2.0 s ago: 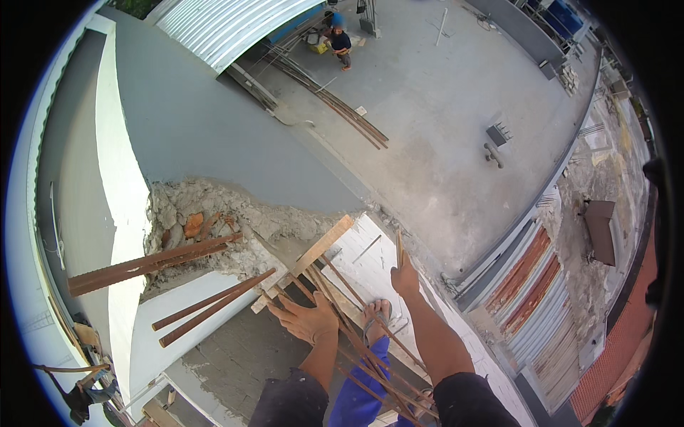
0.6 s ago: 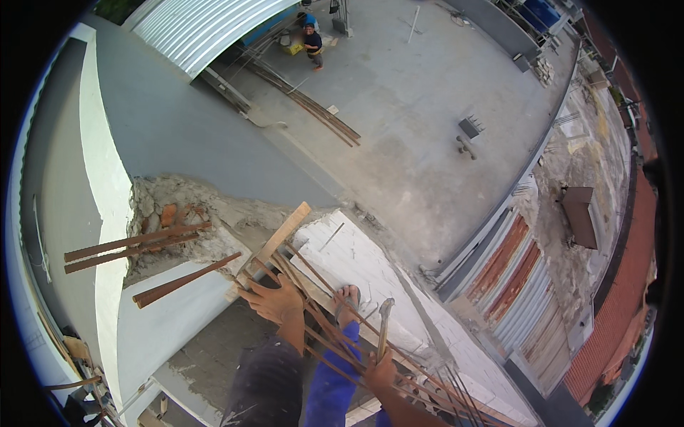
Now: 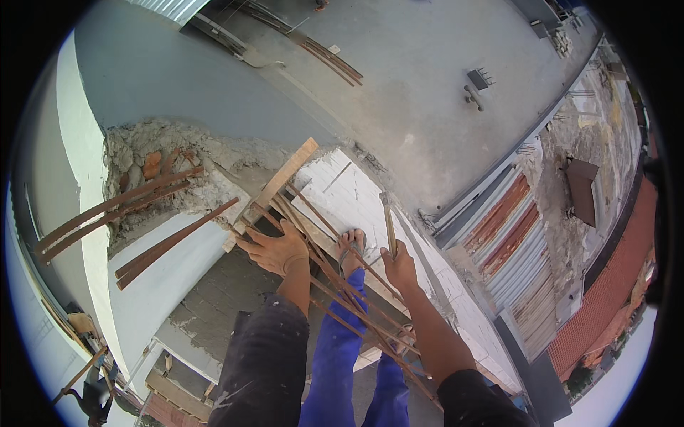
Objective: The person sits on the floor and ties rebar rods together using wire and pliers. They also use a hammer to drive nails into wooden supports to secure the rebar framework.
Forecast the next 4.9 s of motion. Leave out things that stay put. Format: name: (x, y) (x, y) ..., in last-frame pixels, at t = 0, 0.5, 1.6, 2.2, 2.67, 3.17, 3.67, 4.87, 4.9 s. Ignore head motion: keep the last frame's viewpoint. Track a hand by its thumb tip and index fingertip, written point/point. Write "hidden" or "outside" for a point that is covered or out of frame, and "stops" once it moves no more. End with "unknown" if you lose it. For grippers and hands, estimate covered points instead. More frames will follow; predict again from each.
claw hammer with wooden handle: (389, 225) (403, 143) (359, 178) (356, 177) (387, 158) (369, 170) (354, 181) stops
right hand: (384, 250)/(394, 245) (388, 162)/(403, 154) (360, 187)/(369, 173) (356, 193)/(363, 177) (367, 184)/(377, 172) (367, 186)/(377, 173) (362, 196)/(369, 180) (362, 200)/(370, 181) (360, 203)/(365, 183)

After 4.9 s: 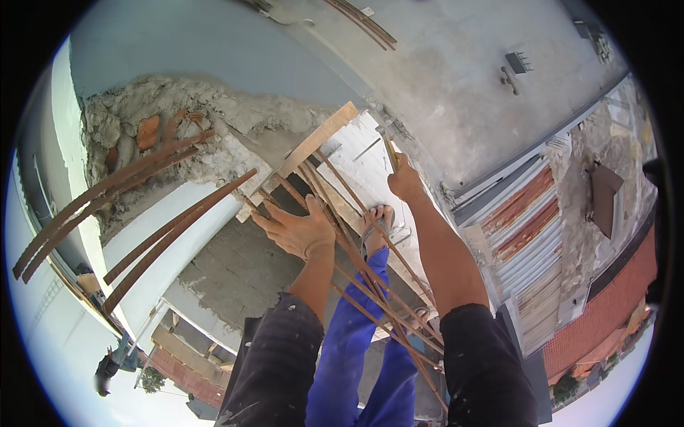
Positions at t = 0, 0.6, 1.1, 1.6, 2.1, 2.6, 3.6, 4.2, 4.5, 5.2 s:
claw hammer with wooden handle: (390, 151) (385, 146) (391, 148) (403, 144) (394, 148) (382, 157) (445, 319) (398, 375) (428, 336) (439, 333)
right hand: (393, 174)/(401, 153) (388, 173)/(397, 150) (389, 176)/(398, 155) (388, 176)/(399, 157) (382, 177)/(394, 160) (375, 187)/(382, 170) (414, 329)/(423, 323) (393, 376)/(399, 368) (412, 333)/(416, 334) (426, 297)/(437, 293)

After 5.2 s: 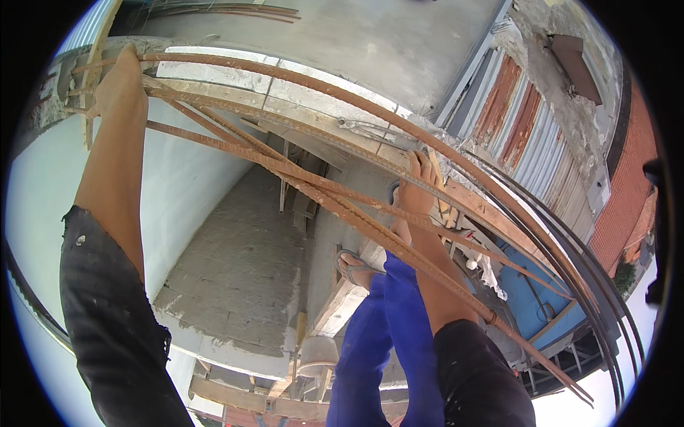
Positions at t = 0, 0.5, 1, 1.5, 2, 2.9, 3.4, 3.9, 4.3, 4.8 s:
steel pincer pliers: (374, 132) (357, 169) (320, 251) (294, 53) (295, 61) (304, 86) (322, 91) (246, 23) (227, 18) (230, 21)
left hand: (134, 49)/(118, 83) (140, 48)/(109, 87) (153, 56)/(113, 94) (165, 55)/(121, 93) (168, 58)/(122, 92) (91, 81)/(75, 119) (98, 66)/(76, 115) (96, 68)/(74, 119) (97, 75)/(72, 124) (95, 74)/(73, 123)
right hand: (403, 171)/(413, 151) (379, 141)/(383, 125) (303, 288)/(319, 276) (285, 82)/(311, 68) (291, 84)/(314, 70) (300, 106)/(323, 91) (294, 102)/(326, 106) (257, 12)/(247, 18) (232, 5)/(224, 17) (236, 5)/(241, 8)

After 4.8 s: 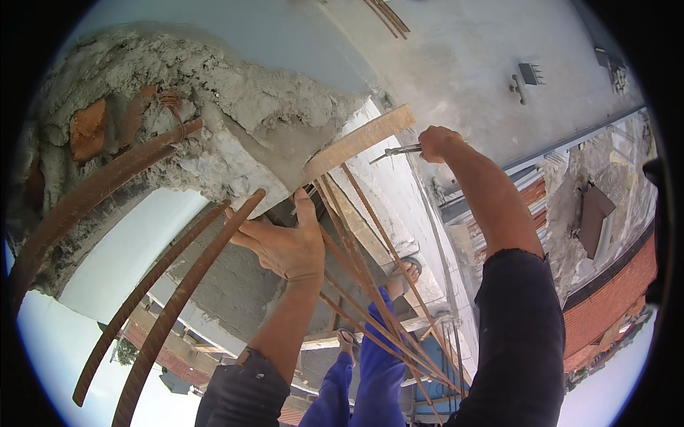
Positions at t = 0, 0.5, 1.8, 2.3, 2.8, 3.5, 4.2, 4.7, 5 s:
right hand: (428, 150)/(425, 148) (433, 152)/(431, 153) (432, 138)/(427, 134) (429, 135)/(425, 133) (425, 152)/(425, 149) (423, 153)/(419, 149) (435, 140)/(427, 135) (446, 147)/(440, 146) (437, 127)/(425, 121)

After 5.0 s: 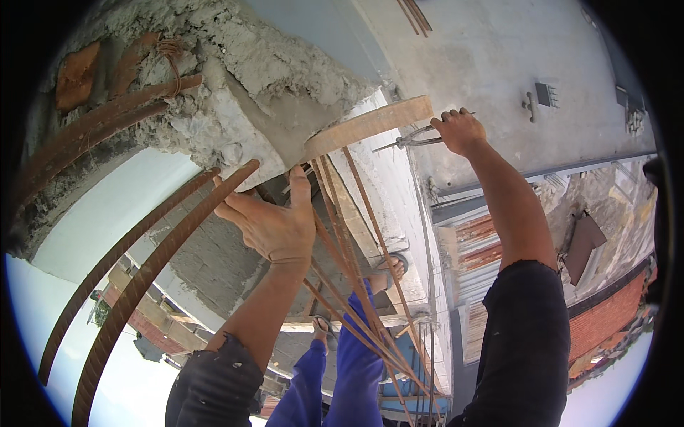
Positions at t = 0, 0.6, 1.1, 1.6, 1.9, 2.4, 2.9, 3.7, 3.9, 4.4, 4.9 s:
steel pincer pliers: (422, 137) (424, 136) (416, 151) (398, 147) (398, 152) (416, 171) (421, 136) (423, 135) (424, 132) (430, 134) (442, 135)
left hand: (299, 167)/(230, 178) (299, 168)/(234, 187) (297, 166)/(224, 180) (292, 167)/(215, 178) (293, 166)/(214, 179) (295, 166)/(219, 179) (295, 165)/(219, 181) (299, 167)/(225, 180) (298, 167)/(218, 180) stops
right hand: (448, 127)/(437, 119) (452, 133)/(448, 128) (437, 153)/(432, 147) (420, 151)/(417, 149) (418, 157)/(417, 155) (424, 181)/(431, 180) (442, 142)/(430, 137) (447, 135)/(441, 129) (447, 122)/(439, 117) (460, 138)/(453, 134) (473, 150)/(461, 144)

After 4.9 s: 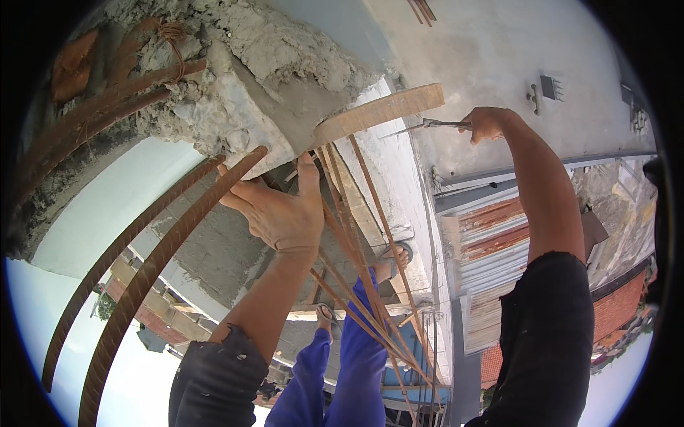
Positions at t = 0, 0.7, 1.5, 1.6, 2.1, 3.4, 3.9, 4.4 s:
steel pincer pliers: (449, 124) (466, 110) (375, 341) (371, 331) (378, 319) (400, 329) (410, 321) (308, 327)
long thin metal spike: (402, 131) (409, 127) (319, 280) (318, 270) (339, 258) (352, 322) (330, 331) (232, 340)
left hand: (304, 156)/(222, 167) (304, 155)/(220, 167) (300, 134)/(218, 150) (300, 121)/(214, 140) (304, 202)/(291, 175) (334, 243)/(357, 248) (386, 317)/(380, 308) (271, 340)/(274, 330)
right hand: (480, 140)/(468, 134) (493, 106)/(479, 96) (370, 342)/(393, 332) (365, 329)/(386, 324) (379, 312)/(396, 311) (399, 312)/(413, 313) (411, 309)/(434, 307) (315, 320)/(317, 313)

